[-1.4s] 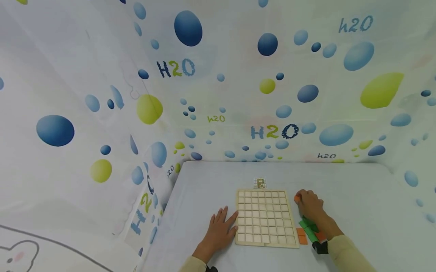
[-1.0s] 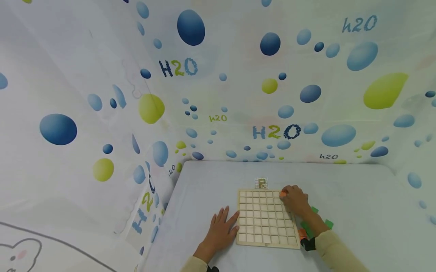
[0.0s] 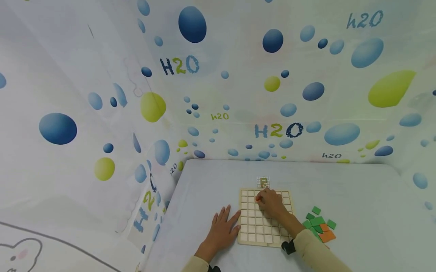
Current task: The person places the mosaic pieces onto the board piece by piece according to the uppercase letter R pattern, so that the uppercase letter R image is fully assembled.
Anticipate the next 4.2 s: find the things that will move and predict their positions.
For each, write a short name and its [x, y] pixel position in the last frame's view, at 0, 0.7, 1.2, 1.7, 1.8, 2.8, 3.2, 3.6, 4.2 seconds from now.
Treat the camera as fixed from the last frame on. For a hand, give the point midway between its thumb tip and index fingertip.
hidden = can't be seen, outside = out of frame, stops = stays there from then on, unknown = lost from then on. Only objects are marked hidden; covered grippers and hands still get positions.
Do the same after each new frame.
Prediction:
green square tile: [316, 210] [316, 210] [317, 209] [317, 209] [317, 209] [313, 204] [307, 201] [300, 197] [277, 197]
right hand: [251, 201] [262, 200] [302, 200] [312, 205] [312, 206] [307, 205] [301, 201] [293, 197] [270, 197]

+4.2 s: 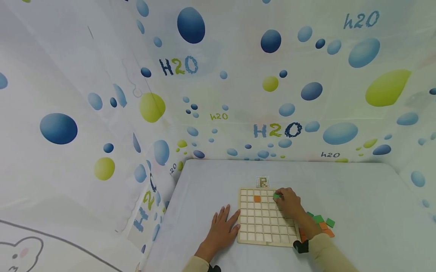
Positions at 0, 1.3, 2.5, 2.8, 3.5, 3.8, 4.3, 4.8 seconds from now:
green square tile: [277, 196] [263, 199] stops
orange square tile: [329, 233] [329, 233] [327, 232] [328, 233] [327, 226] [326, 217] [319, 202] [301, 198]
green square tile: [330, 222] [330, 222] [330, 222] [330, 222] [329, 217] [328, 210] [327, 204] [327, 198]
green square tile: [318, 218] [318, 218] [318, 218] [318, 218] [316, 214] [312, 210] stops
orange square tile: [324, 226] [324, 226] [324, 226] [324, 226] [320, 221] [316, 217] stops
right hand: [269, 196] [259, 201] [322, 229] [323, 232] [322, 224] [320, 216] [313, 201] [294, 196]

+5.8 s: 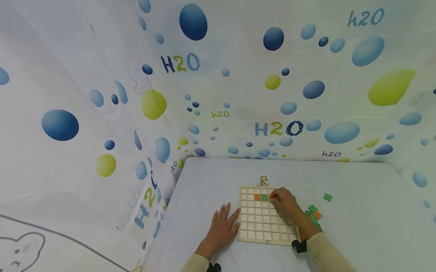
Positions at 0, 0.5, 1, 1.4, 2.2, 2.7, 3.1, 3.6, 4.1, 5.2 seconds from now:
green quarter-circle tile: [308, 212] [308, 212] [308, 212] [308, 212] [308, 212] [311, 213] [308, 212] [307, 213] [307, 214] [300, 206]
right hand: [265, 199] [266, 198] [266, 200] [289, 205] [298, 215] [303, 213] [304, 211] [318, 215] [299, 214] [292, 206]

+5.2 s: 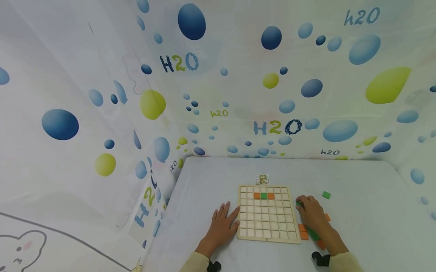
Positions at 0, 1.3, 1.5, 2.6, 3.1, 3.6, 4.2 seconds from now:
green quarter-circle tile: [299, 204] [278, 197] stops
green square tile: [326, 195] [326, 195] [326, 195] [326, 195] [326, 196] [319, 197] [305, 193]
right hand: [291, 204] [270, 198] [270, 198] [288, 196] [320, 196] [313, 197] [299, 192]

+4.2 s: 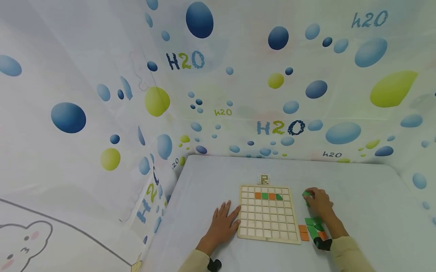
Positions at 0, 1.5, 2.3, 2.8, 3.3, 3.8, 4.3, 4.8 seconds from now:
green square tile: [307, 194] [258, 202] stops
right hand: [300, 194] [252, 205] [251, 204] [252, 205] [254, 206] [290, 202] [307, 205] [302, 204]

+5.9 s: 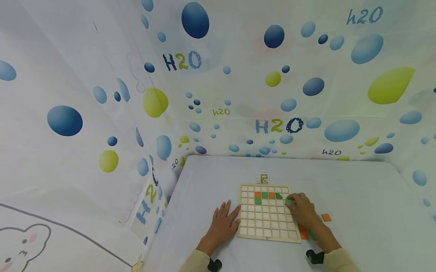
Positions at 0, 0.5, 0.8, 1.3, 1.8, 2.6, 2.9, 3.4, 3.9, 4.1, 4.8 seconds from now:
green square tile: [289, 202] [281, 203] stops
orange square tile: [326, 218] [326, 218] [326, 218] [326, 218] [327, 217] [328, 217] [330, 215] [322, 206] [305, 199] [294, 198] [260, 208]
right hand: [282, 201] [274, 205] [274, 204] [274, 205] [294, 207] [324, 215] [325, 214] [316, 206] [299, 199] [289, 197] [254, 208]

